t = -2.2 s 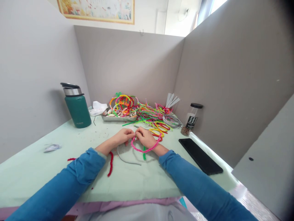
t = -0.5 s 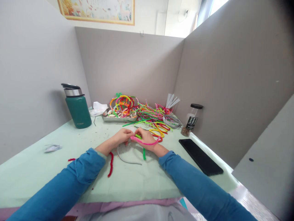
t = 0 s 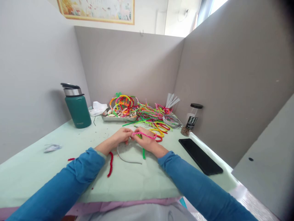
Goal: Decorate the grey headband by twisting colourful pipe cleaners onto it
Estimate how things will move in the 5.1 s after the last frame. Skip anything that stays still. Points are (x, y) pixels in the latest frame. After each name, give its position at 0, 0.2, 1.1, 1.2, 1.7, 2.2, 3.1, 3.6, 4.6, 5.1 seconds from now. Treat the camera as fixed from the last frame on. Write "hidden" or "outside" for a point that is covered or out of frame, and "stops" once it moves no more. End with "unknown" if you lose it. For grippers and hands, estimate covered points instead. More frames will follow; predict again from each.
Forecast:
pink pipe cleaner: (143, 134) (144, 134) (145, 123) (146, 125) (143, 119) (144, 120) (144, 121) stops

